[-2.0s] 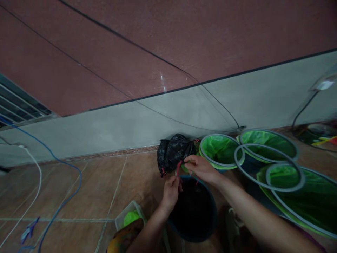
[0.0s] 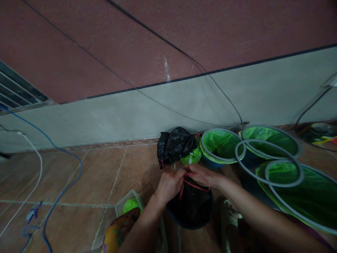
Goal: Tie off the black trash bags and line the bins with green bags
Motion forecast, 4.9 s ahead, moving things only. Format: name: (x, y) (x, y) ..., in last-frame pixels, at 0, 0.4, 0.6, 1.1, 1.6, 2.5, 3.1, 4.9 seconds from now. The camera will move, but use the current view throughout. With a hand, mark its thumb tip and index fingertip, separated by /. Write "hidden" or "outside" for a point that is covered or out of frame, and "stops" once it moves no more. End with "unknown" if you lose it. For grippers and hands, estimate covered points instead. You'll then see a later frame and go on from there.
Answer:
black trash bag with red drawstring: (192, 200) (192, 201) (191, 196) (188, 197) (189, 199) (189, 198) (191, 197) (180, 177)
left hand: (182, 177)/(187, 177) (181, 174)/(186, 174) (181, 174)/(182, 177) (178, 172)/(177, 178) (190, 178)/(189, 180) (182, 176)/(185, 174) (182, 172)/(183, 173) (130, 157)/(134, 150)
right hand: (184, 176)/(181, 179) (185, 176)/(179, 179) (190, 171)/(188, 175) (197, 175)/(198, 182) (182, 171)/(184, 176) (188, 173)/(187, 177) (185, 173)/(186, 179) (165, 160)/(165, 153)

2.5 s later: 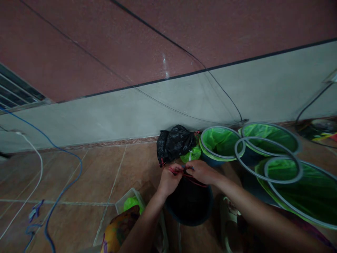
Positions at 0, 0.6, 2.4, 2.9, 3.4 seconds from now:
black trash bag with red drawstring: (189, 195) (191, 194) (180, 175) (157, 155) (152, 161)
left hand: (181, 174)/(184, 172) (181, 170)/(183, 171) (129, 156)/(132, 149) (133, 158)/(131, 156) (141, 158)/(139, 155)
right hand: (188, 171)/(187, 175) (185, 171)/(186, 177) (164, 158)/(164, 151) (161, 156)/(160, 155) (172, 163)/(171, 164)

